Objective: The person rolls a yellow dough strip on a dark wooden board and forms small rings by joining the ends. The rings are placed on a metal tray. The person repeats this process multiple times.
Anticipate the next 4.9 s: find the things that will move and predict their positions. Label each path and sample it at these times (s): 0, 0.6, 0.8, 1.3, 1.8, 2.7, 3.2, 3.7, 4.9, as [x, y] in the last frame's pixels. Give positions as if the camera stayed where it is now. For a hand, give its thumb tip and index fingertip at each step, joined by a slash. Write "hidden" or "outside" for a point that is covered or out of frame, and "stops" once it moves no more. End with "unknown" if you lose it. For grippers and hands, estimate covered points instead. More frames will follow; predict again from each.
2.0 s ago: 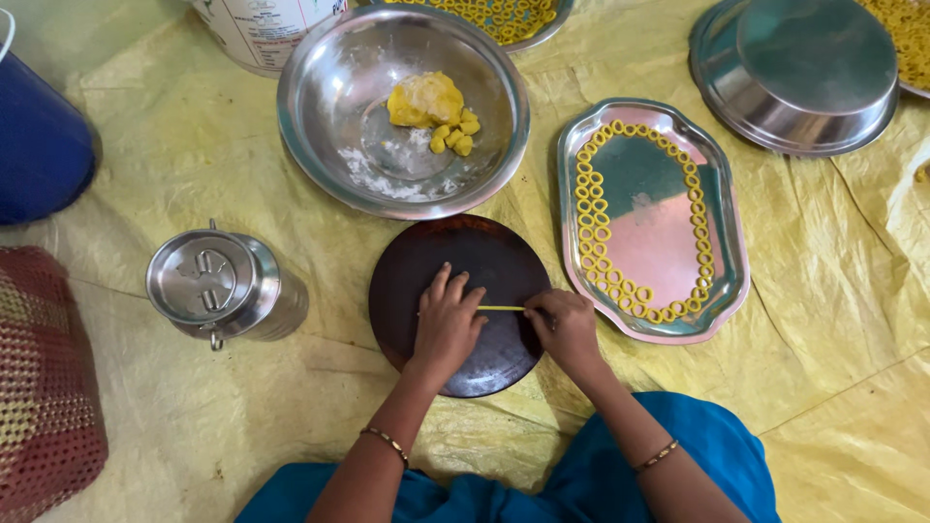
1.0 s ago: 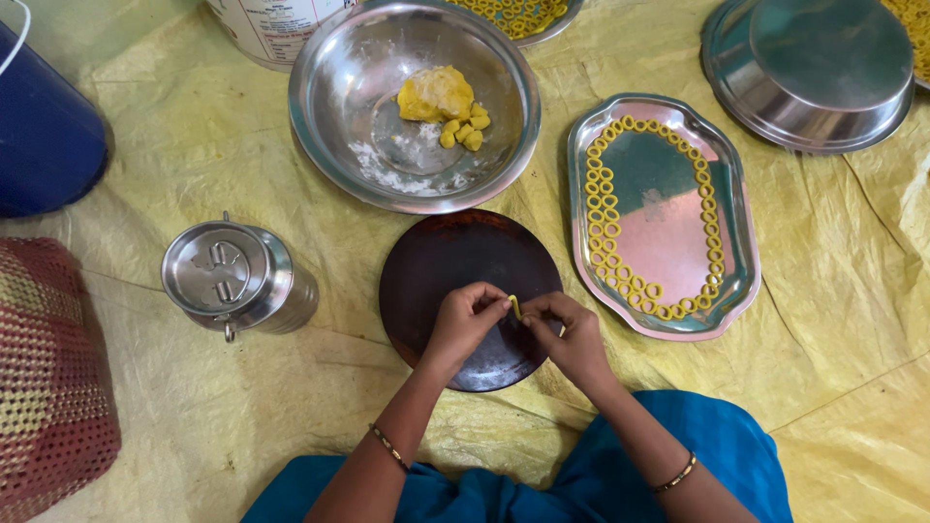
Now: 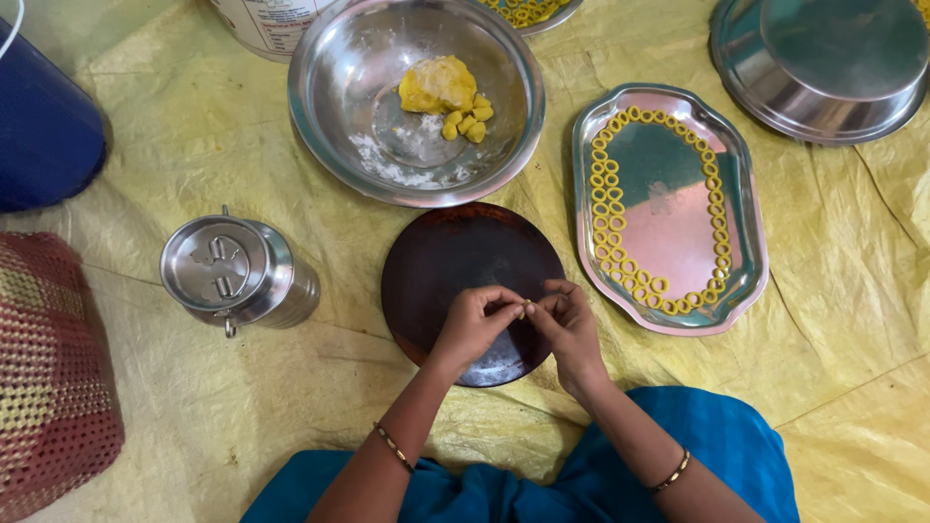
yellow dough strip: [525, 307] [494, 333] [492, 331] [462, 320] [432, 309] stops
small yellow dough ring: hidden [519, 317] [518, 316] [522, 312] [518, 318] [527, 312] [523, 320] [500, 288] [497, 287]
left hand: [521, 306]/[526, 305] [514, 308]/[514, 313] [514, 307]/[515, 314] [490, 301]/[483, 300] [517, 314]/[519, 297] [523, 321]/[522, 320] [522, 319]/[522, 325] [494, 286]/[502, 289] [489, 285]/[499, 287]
right hand: [531, 308]/[544, 284] [525, 317]/[520, 304] [523, 320]/[519, 307] [528, 315]/[524, 304] [524, 320]/[524, 286] [534, 313]/[538, 279] [529, 319]/[530, 280] [530, 310]/[533, 286] [517, 319]/[520, 292]

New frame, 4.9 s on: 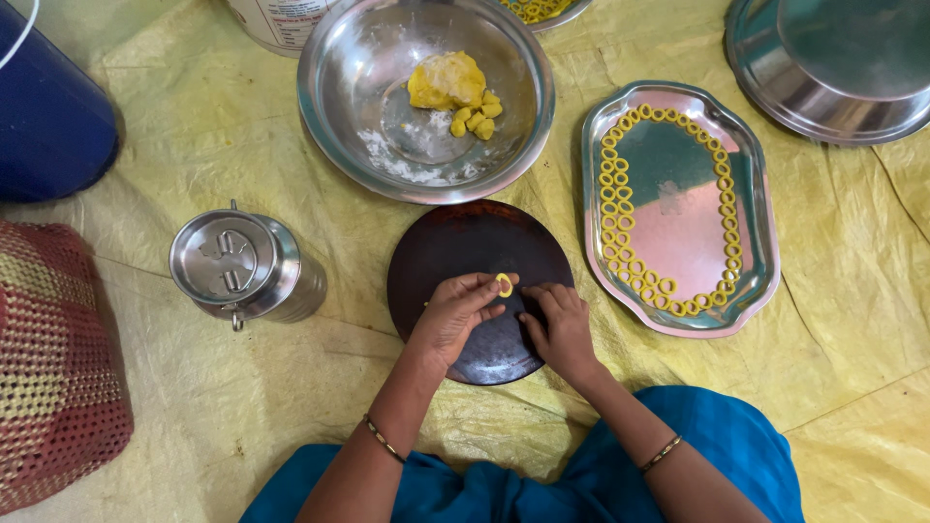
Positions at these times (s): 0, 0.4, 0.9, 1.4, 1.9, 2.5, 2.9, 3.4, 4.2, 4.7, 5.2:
small yellow dough ring: [503, 285] [498, 292] [491, 273] [489, 273] [497, 279] [493, 281] [501, 284] [518, 301] [519, 303] [517, 309] [665, 262]
left hand: [496, 282]/[505, 285] [490, 276]/[500, 291] [495, 282]/[499, 273] [496, 287]/[497, 271] [486, 271]/[497, 277] [489, 271]/[497, 283] [501, 279]/[507, 283] [521, 307]/[514, 301] [502, 300]/[505, 290] [510, 301]/[514, 294] [491, 300]/[491, 290]
right hand: [523, 317]/[526, 291] [522, 318]/[525, 292] [523, 318]/[525, 292] [522, 320]/[524, 293] [522, 320]/[524, 293] [523, 320]/[523, 293] [533, 306]/[534, 289] [540, 299]/[517, 301] [543, 294]/[524, 300] [530, 305]/[519, 304] [667, 261]/[672, 257]

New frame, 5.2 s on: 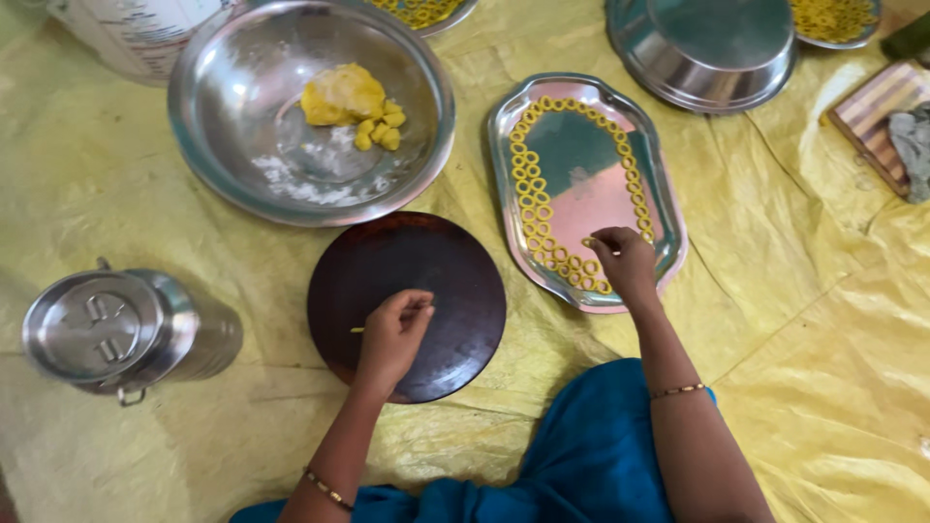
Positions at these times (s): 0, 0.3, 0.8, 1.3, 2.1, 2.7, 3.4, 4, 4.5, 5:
yellow dough strip: [359, 330] [359, 330] [359, 330] [406, 326] [415, 303] [433, 302] [435, 313] stops
small yellow dough ring: [589, 243] [612, 266] stops
left hand: [430, 309]/[429, 299] [421, 309]/[423, 303] [418, 306]/[418, 299] [411, 324]/[408, 305] [418, 285]/[421, 276] [421, 285]/[421, 279] [443, 296]/[440, 289] [445, 297]/[448, 291] [452, 305]/[449, 296] [445, 304]/[450, 308]
right hand: [591, 241]/[595, 236] [612, 260]/[612, 250] [612, 261]/[604, 248] [561, 253]/[559, 238] [455, 328]/[438, 297] [469, 298]/[460, 288] [463, 305]/[456, 294] [460, 307]/[458, 299] [454, 310]/[456, 290] [457, 316]/[454, 305]

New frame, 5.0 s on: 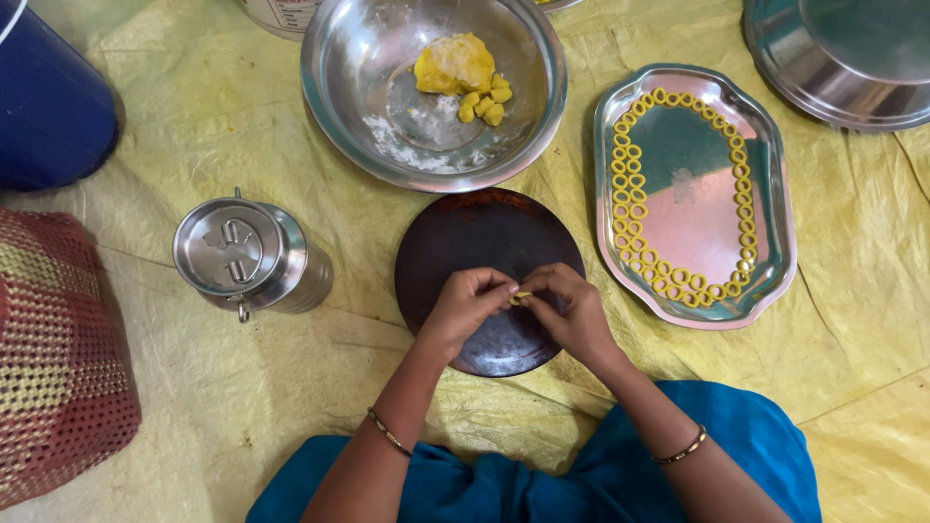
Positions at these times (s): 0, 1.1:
yellow dough strip: [519, 296] [496, 277]
left hand: [516, 288]/[519, 292] [488, 264]/[496, 271]

